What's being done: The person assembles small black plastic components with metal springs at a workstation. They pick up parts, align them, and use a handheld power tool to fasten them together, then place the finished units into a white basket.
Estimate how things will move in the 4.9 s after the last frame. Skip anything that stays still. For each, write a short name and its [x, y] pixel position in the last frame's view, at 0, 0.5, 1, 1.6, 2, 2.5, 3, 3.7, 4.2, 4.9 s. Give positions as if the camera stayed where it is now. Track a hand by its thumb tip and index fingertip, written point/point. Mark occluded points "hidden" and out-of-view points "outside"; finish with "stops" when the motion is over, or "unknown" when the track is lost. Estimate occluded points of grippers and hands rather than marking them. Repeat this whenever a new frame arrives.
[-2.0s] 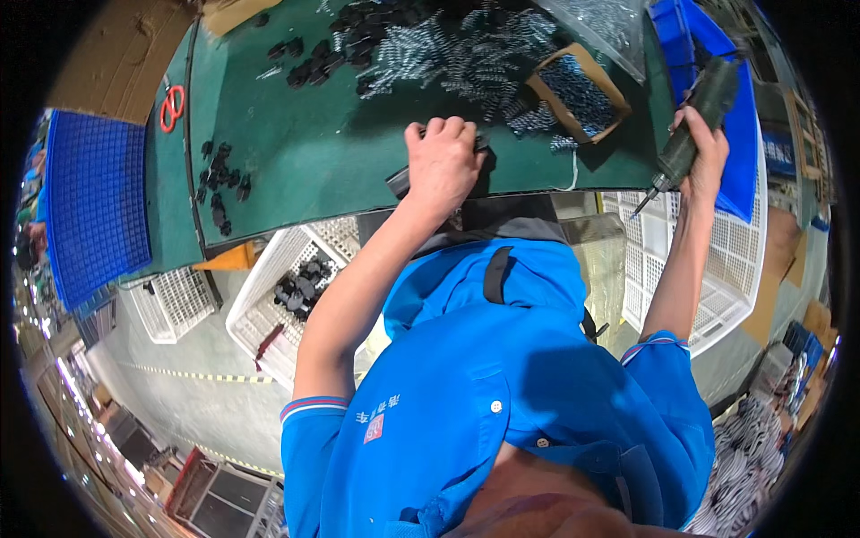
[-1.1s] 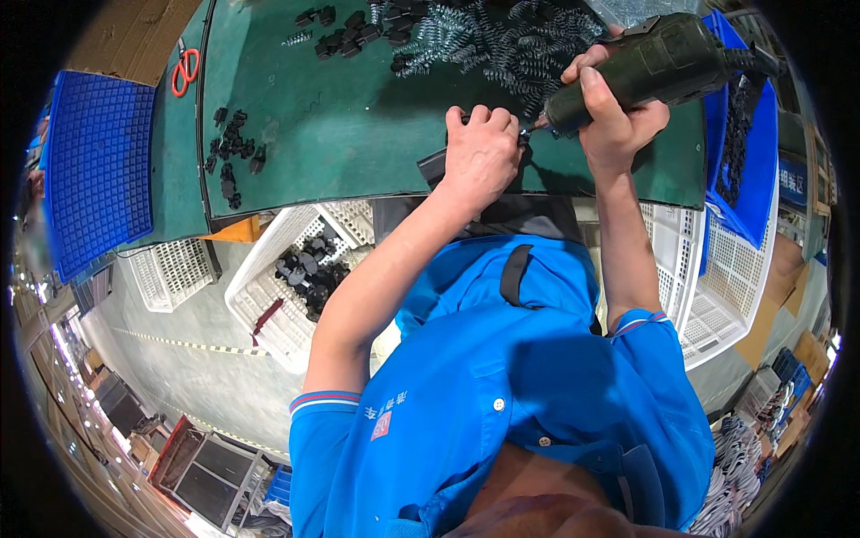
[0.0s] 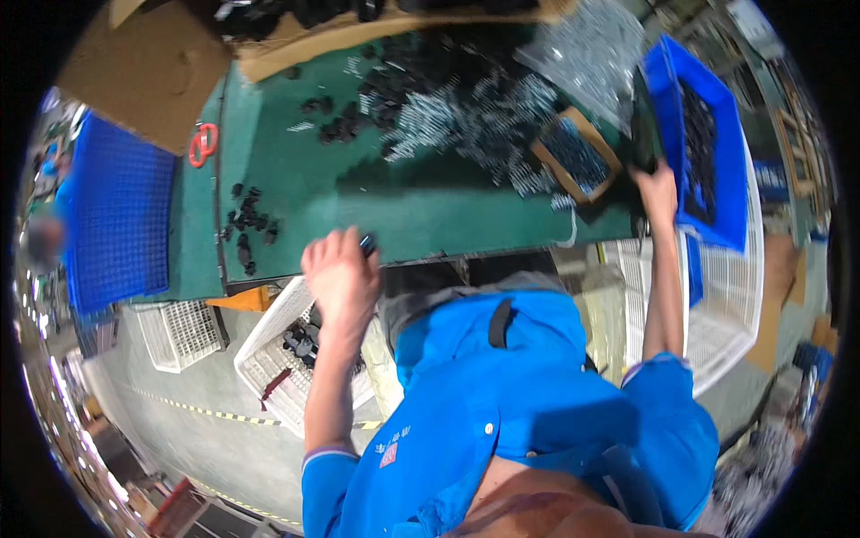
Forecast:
dark green electric screwdriver: [645, 134] [641, 169] stops
round black plastic housing: hidden hidden [345, 14] [452, 226] [466, 210] stops
metal coil spring: hidden hidden hidden hidden hidden hidden [403, 167] [400, 145] [472, 171] hidden
left hand: [370, 258]/[352, 232] [342, 119]/[316, 98] [313, 22]/[316, 20] [448, 252]/[438, 254] [464, 242]/[441, 253] [397, 163]/[392, 148] [396, 173]/[386, 162] [405, 151]/[404, 142] [475, 179]/[470, 163] [377, 144]/[379, 130]
right hand: [637, 168]/[649, 160] [573, 156]/[570, 152] [592, 151]/[592, 151] [642, 212]/[640, 212] [633, 249]/[628, 252] [624, 256]/[619, 261] [627, 258]/[620, 261] [625, 256]/[618, 257] [627, 259]/[620, 261] [628, 257]/[623, 255]

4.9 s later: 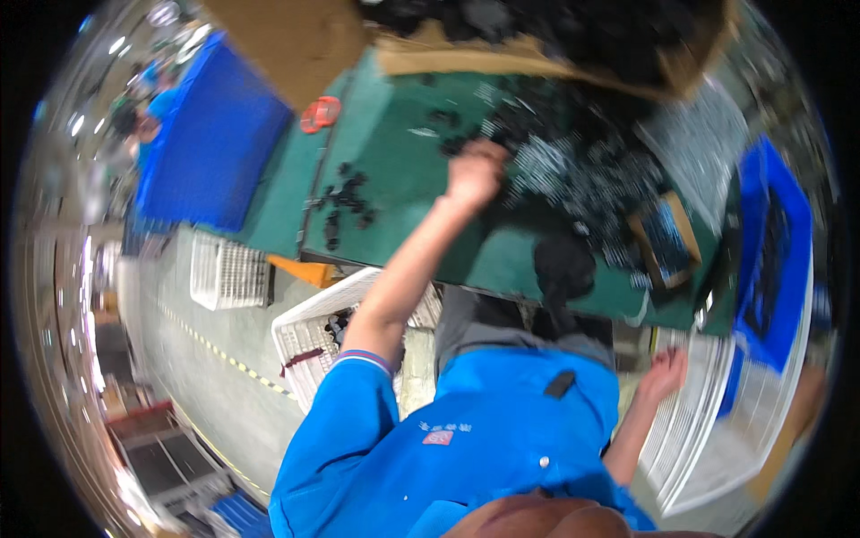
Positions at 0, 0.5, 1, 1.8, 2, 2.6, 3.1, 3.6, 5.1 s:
dark green electric screwdriver: [716, 272] [716, 272] [716, 272] [716, 272] [716, 272] [716, 272] [716, 272] [716, 272] [695, 242]
round black plastic housing: [563, 264] [568, 263] [573, 262] [564, 263] [547, 268] [540, 314] [544, 293] [561, 291] [543, 278]
small black plastic cap: hidden hidden [646, 249] [583, 226] [577, 234] [569, 276] [580, 274] [578, 278] [589, 278]
left hand: [494, 170]/[499, 158] [585, 275]/[582, 258] [571, 237]/[552, 205] [571, 232]/[567, 224] [528, 230]/[554, 239] [540, 273]/[562, 262] [559, 275]/[566, 257] [568, 293]/[577, 266] [578, 291]/[579, 273]
right hand: [682, 351]/[678, 348] [630, 266]/[627, 248] [640, 252]/[651, 239] [583, 229]/[591, 213] [573, 243]/[583, 226] [568, 287]/[575, 269] [572, 283]/[581, 270] [589, 293]/[591, 277] [667, 233]/[686, 208]

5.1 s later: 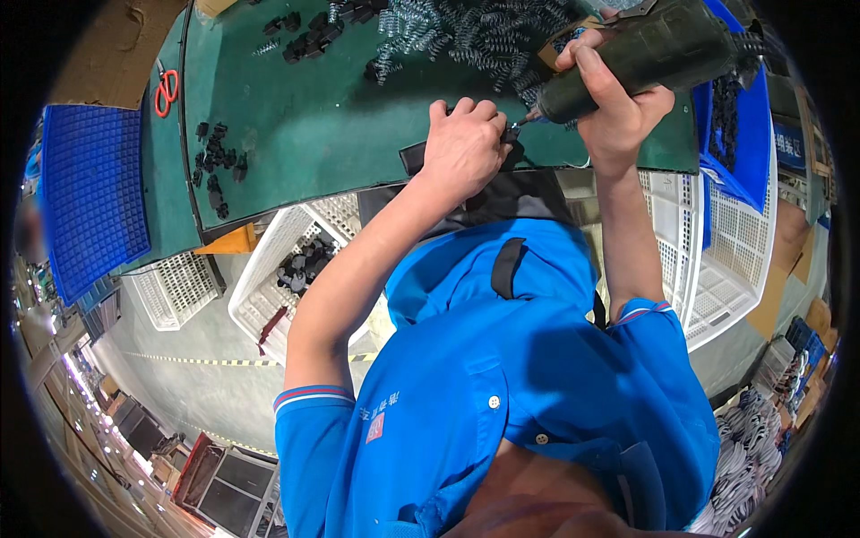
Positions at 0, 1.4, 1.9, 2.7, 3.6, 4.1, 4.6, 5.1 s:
dark green electric screwdriver: [638, 61] [610, 69] [684, 80] [679, 106] stops
round black plastic housing: [457, 148] [460, 147] [431, 152] hidden hidden hidden hidden hidden
round black plastic housing: hidden hidden hidden outside [473, 145] stops
small black plastic cap: [511, 132] [511, 137] [443, 149] hidden hidden hidden hidden hidden
left hand: [502, 151]/[496, 130] [504, 150]/[497, 131] [436, 165]/[427, 140] outside [385, 75]/[371, 62] [383, 31]/[379, 28] [376, 34]/[373, 24] [390, 33]/[380, 24]
right hand: [595, 48]/[613, 17] [526, 105]/[526, 44] [672, 96]/[684, 94] [593, 63]/[595, 61] [664, 193]/[659, 198] [666, 195]/[665, 198] [665, 197]/[669, 190] [667, 196]/[669, 188]

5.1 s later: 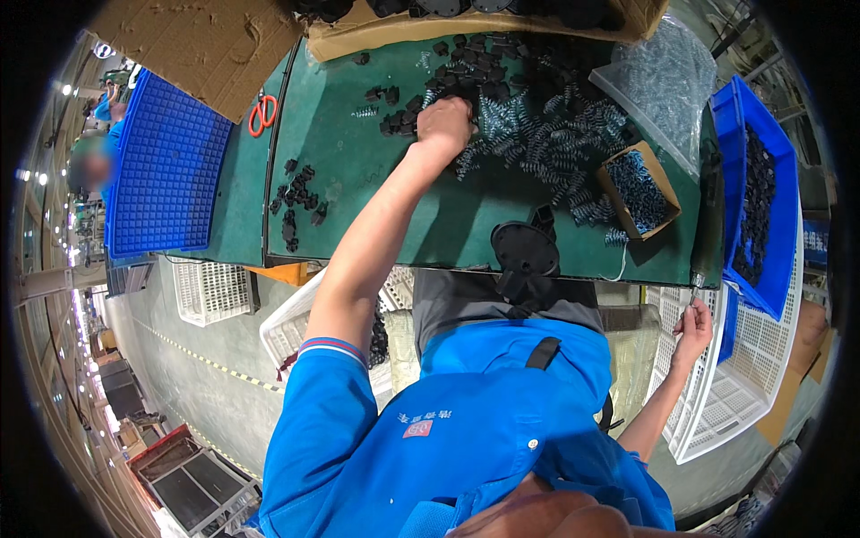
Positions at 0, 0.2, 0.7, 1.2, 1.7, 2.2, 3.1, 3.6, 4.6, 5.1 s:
round black plastic housing: [524, 249] [524, 249] [524, 249] [524, 249] [524, 249] [524, 249] [524, 249] [543, 249] [527, 263] [530, 276]
metal coil spring: hidden [468, 118] [490, 165] [488, 182] [492, 178] [481, 161] [535, 212] [538, 212] hidden hidden
small black plastic cap: hidden hidden hidden hidden hidden hidden [575, 218] [559, 216] [549, 215] [544, 232]
left hand: [473, 128]/[465, 117] [472, 127]/[466, 119] [495, 174]/[487, 172] [478, 176]/[485, 167] [482, 166]/[487, 168] [479, 158]/[486, 157] [536, 220]/[530, 208] [539, 220]/[533, 208] [507, 219]/[524, 221] [521, 241]/[536, 221]
right hand: [688, 308]/[692, 300] [691, 309]/[693, 300] [556, 209]/[562, 185] [499, 192]/[498, 189] [568, 129]/[578, 107] [498, 93]/[504, 83] [569, 228]/[573, 209] [561, 224]/[555, 198] [543, 224]/[556, 201] [546, 245]/[553, 225]

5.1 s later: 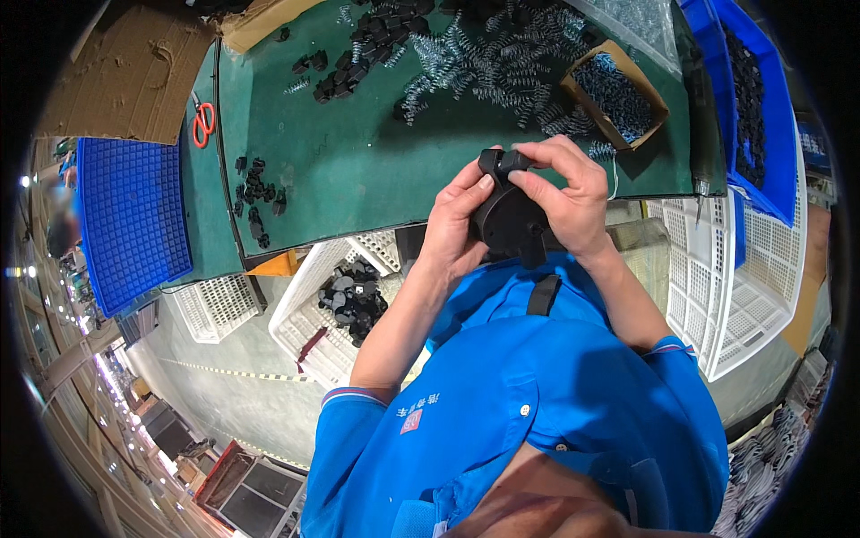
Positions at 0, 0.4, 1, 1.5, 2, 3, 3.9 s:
dark green electric screwdriver: [703, 128] [703, 128] [703, 128] [703, 128] [745, 143] [551, 74] [540, 77]
round black plastic housing: [508, 215] [508, 219] [497, 186] [464, 183] [471, 172] [472, 176] [472, 179]
left hand: [489, 176]/[503, 151] [491, 179]/[502, 160] [504, 180]/[503, 141] [506, 185]/[503, 159] [513, 177]/[507, 155] [516, 180]/[509, 158] [518, 182]/[512, 160]
right hand: [519, 175]/[521, 151] [516, 180]/[519, 158] [527, 177]/[519, 161] [667, 136]/[692, 111] [721, 133]/[721, 119] [553, 97]/[559, 34] [533, 130]/[528, 84]

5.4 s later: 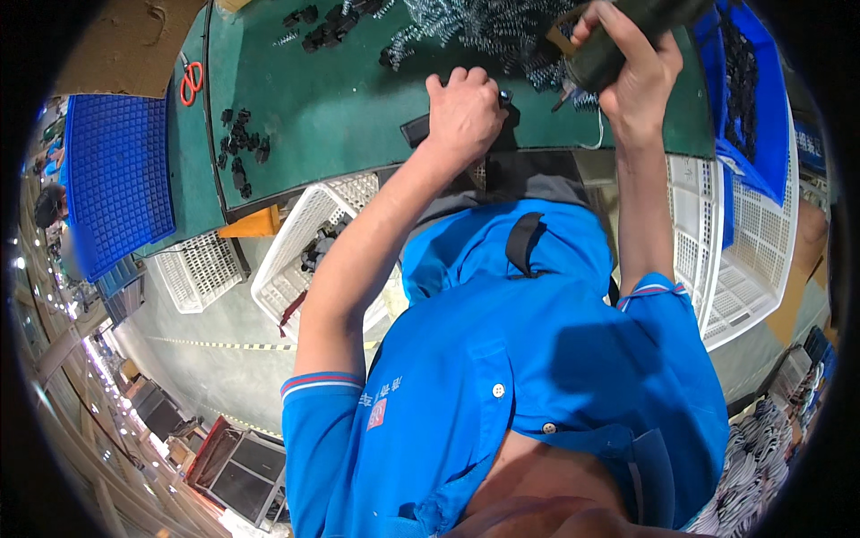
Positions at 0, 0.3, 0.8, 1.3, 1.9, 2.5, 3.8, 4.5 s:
dark green electric screwdriver: [625, 34] [587, 78] [528, 80] [512, 83] [673, 20] [658, 59] [677, 54] [737, 34]
round black plastic housing: [454, 118] [449, 112] [456, 106] [452, 117] [456, 122] [441, 165] [439, 119] [439, 126]
small black plastic cap: [505, 98] [499, 89] [508, 84] [499, 96] [468, 95] [435, 137] [463, 96] [473, 103]
left hand: [498, 115]/[487, 98] [498, 108]/[484, 89] [508, 100]/[493, 76] [532, 122]/[521, 67] [476, 115]/[462, 85] [449, 153]/[437, 134] [468, 113]/[458, 84] [474, 120]/[465, 89]
right hand: outside outside outside/[561, 11] [545, 1]/[534, 14] [660, 46]/[687, 46] [434, 125]/[464, 154] [655, 61]/[682, 60] [678, 48]/[694, 25]

